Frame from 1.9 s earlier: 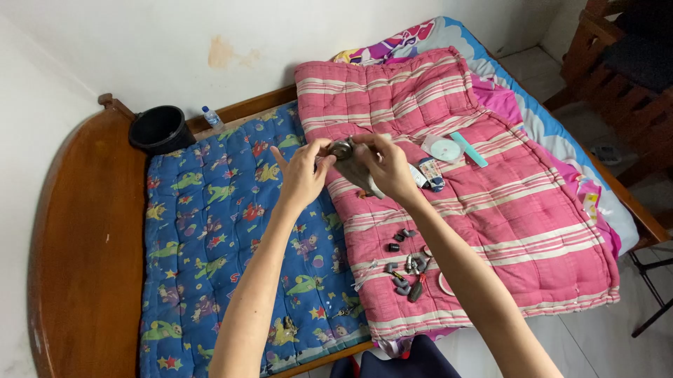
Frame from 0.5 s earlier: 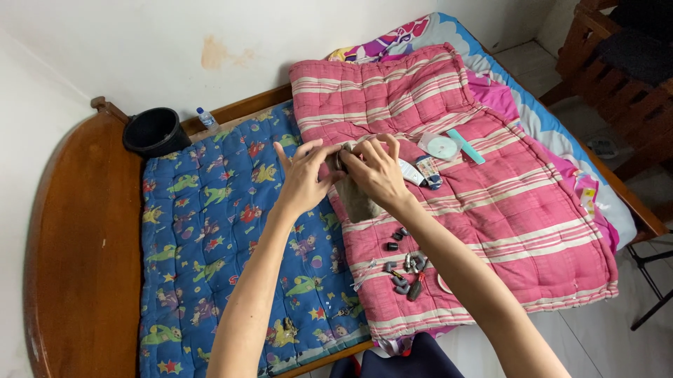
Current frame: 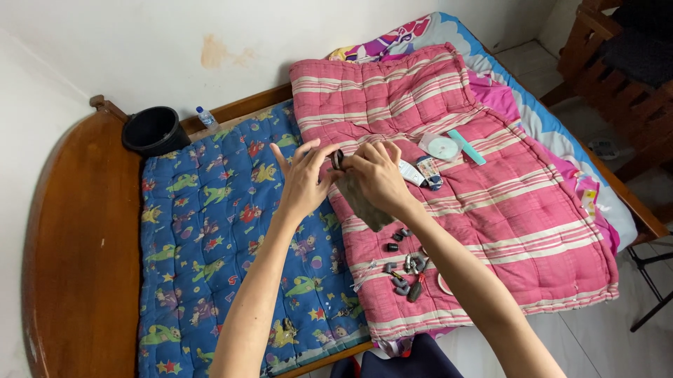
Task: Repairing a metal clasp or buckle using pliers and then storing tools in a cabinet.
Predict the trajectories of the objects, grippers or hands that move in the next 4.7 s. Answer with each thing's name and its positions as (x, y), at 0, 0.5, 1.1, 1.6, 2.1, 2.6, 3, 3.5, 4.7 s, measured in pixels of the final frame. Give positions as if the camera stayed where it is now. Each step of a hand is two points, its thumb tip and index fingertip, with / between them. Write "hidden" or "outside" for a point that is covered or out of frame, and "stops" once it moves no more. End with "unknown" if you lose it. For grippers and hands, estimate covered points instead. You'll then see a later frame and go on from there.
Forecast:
grey-green cloth rag: (364, 205) (359, 191) (363, 202) (378, 213) (392, 238) (374, 276) (371, 299) stops
small shiny black ring: (338, 160) (341, 162) (344, 169) (344, 195) (350, 223) (324, 249) (301, 251) (281, 268) (218, 281)
left hand: (335, 174)/(337, 146) (336, 176)/(339, 148) (344, 182)/(344, 155) (349, 207)/(341, 184) (356, 233)/(348, 214) (330, 261)/(325, 238) (306, 263)/(300, 239) (288, 283)/(278, 256) (217, 297)/(224, 266)
right hand: (348, 172)/(345, 166) (354, 158)/(356, 152) (356, 166)/(355, 162) (383, 197)/(383, 186) (403, 234)/(400, 229) (358, 261)/(364, 248) (330, 260)/(334, 239) (310, 272)/(309, 247) (225, 301)/(225, 296)

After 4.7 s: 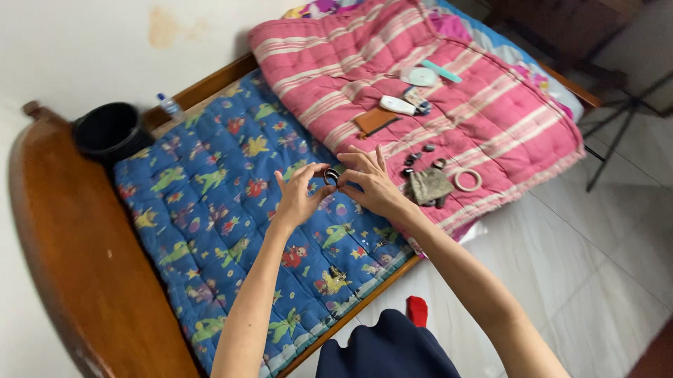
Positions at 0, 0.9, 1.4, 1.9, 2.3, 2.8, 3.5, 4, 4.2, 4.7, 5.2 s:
small shiny black ring: (331, 176) (480, 193) (595, 246) outside outside outside outside outside outside outside outside
left hand: (337, 188)/(329, 165) (450, 204)/(456, 174) (542, 251)/(554, 213) (607, 298)/(626, 262) (640, 319)/(661, 288) outside outside outside outside outside outside
right hand: (342, 192)/(343, 187) (478, 212)/(480, 206) (587, 261)/(592, 263) (670, 313)/(669, 321) outside outside outside outside outside outside outside

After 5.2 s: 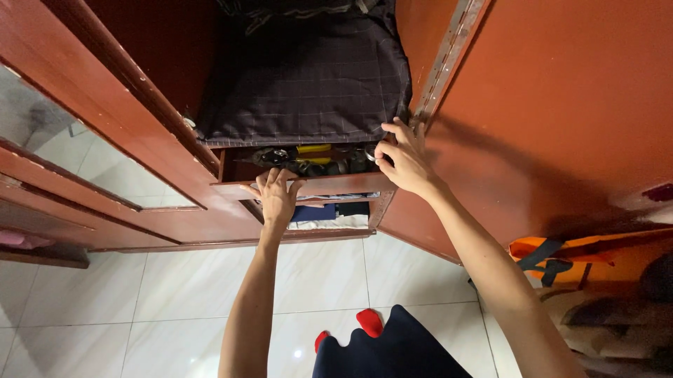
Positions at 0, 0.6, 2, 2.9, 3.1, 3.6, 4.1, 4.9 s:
small shiny black ring: (371, 152) (348, 153) hidden hidden hidden hidden (286, 127) (286, 127)
red-brown wooden drawer: (310, 172) (300, 170) (293, 158) (288, 162) (290, 163) (292, 164) (295, 168) (307, 160)
left hand: (303, 180)/(292, 176) (304, 179)/(291, 174) (301, 191)/(289, 188) (302, 195)/(293, 194) (301, 196)/(292, 194) (300, 196)/(290, 194) (300, 198)/(291, 197) (308, 186)/(298, 184)
right hand: (379, 162)/(383, 161) (358, 160)/(361, 163) (313, 144)/(311, 138) (311, 143)/(310, 137) (310, 143)/(311, 141) (311, 143)/(310, 138) (310, 170)/(313, 141) (344, 195)/(346, 144)

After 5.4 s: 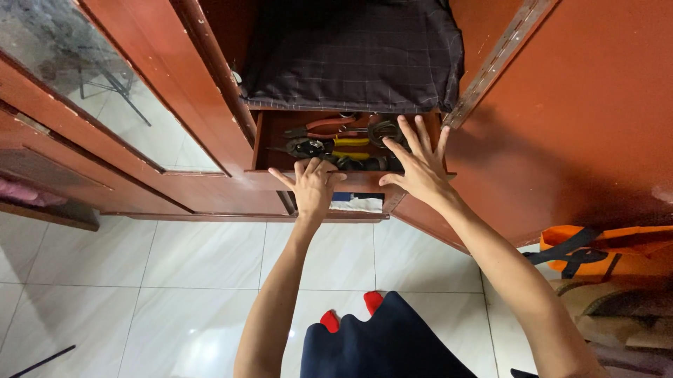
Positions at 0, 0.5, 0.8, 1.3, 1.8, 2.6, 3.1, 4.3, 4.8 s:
red-brown wooden drawer: (350, 150) (351, 156) (348, 161) (349, 175) (349, 175) (349, 175) hidden hidden hidden
left hand: (343, 176)/(327, 174) (344, 172)/(328, 167) (342, 172)/(328, 169) (333, 177)/(316, 156) (292, 218)/(269, 199) outside outside outside outside
right hand: (380, 187)/(387, 141) (382, 180)/(389, 137) (380, 179)/(388, 134) (367, 187)/(373, 143) (321, 208)/(312, 173) (245, 361)/(215, 339) outside outside outside

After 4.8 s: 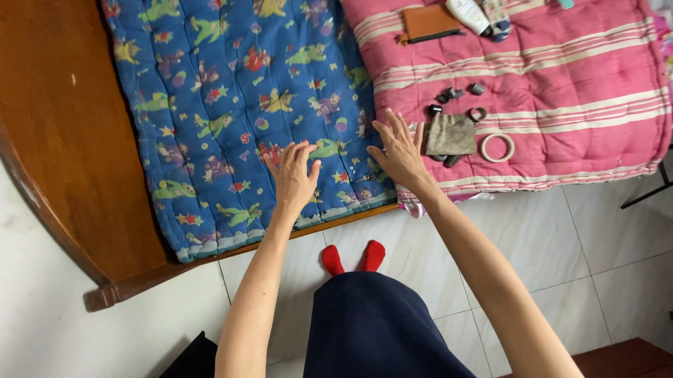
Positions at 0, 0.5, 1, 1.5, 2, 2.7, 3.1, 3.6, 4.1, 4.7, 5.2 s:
grey-green cloth rag: (451, 134) (451, 134) (451, 134) (451, 134) (451, 134) (451, 134) (451, 134) (451, 134) (451, 134) (436, 136) (433, 117)
small metal clasp with ring: hidden (360, 174) (360, 174) (367, 159) (380, 147) (422, 108) (422, 98) (397, 106) (392, 117) (389, 125) (401, 111)
left hand: (318, 162)/(314, 149) (332, 174)/(327, 161) (339, 180)/(335, 168) (339, 176)/(336, 163) (352, 145)/(348, 127) (408, 125)/(410, 92) (428, 111)/(423, 91) (406, 114)/(398, 104) (405, 118)/(396, 111) (402, 124)/(392, 119) (417, 108)/(408, 103)
right hand: (370, 150)/(376, 123) (363, 166)/(370, 152) (363, 181)/(366, 169) (361, 166)/(366, 156) (378, 134)/(384, 111) (455, 141)/(431, 107) (470, 124)/(441, 98) (442, 120)/(446, 106) (422, 142)/(429, 126) (417, 167)/(415, 146) (444, 107)/(449, 100)

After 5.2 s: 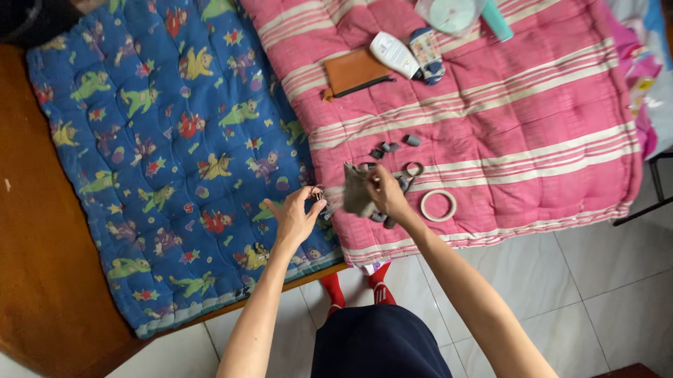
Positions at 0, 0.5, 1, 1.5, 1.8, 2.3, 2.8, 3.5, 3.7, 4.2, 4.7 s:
grey-green cloth rag: (359, 192) (337, 210) (327, 243) (304, 241) (280, 279) (285, 273) (294, 271) (328, 261) (333, 260) (365, 213) (362, 249)
small metal clasp with ring: (318, 194) (319, 193) (305, 191) (266, 194) (263, 202) (262, 207) (280, 226) (313, 225) (313, 219) (310, 222) (270, 226)
left hand: (324, 199)/(318, 191) (324, 208)/(319, 191) (302, 209)/(298, 200) (254, 202)/(253, 199) (251, 208)/(251, 201) (262, 217)/(252, 208) (267, 216)/(273, 224) (293, 219)/(298, 219) (296, 213)/(300, 215) (308, 219)/(306, 219) (272, 228)/(269, 228)
right hand: (367, 183)/(372, 175) (328, 214)/(326, 183) (315, 209)/(316, 189) (303, 211)/(302, 193) (268, 240)/(272, 207) (289, 229)/(281, 204) (301, 233)/(290, 205) (327, 211)/(318, 196) (321, 221)/(314, 201) (375, 198)/(374, 186) (338, 220)/(343, 198)

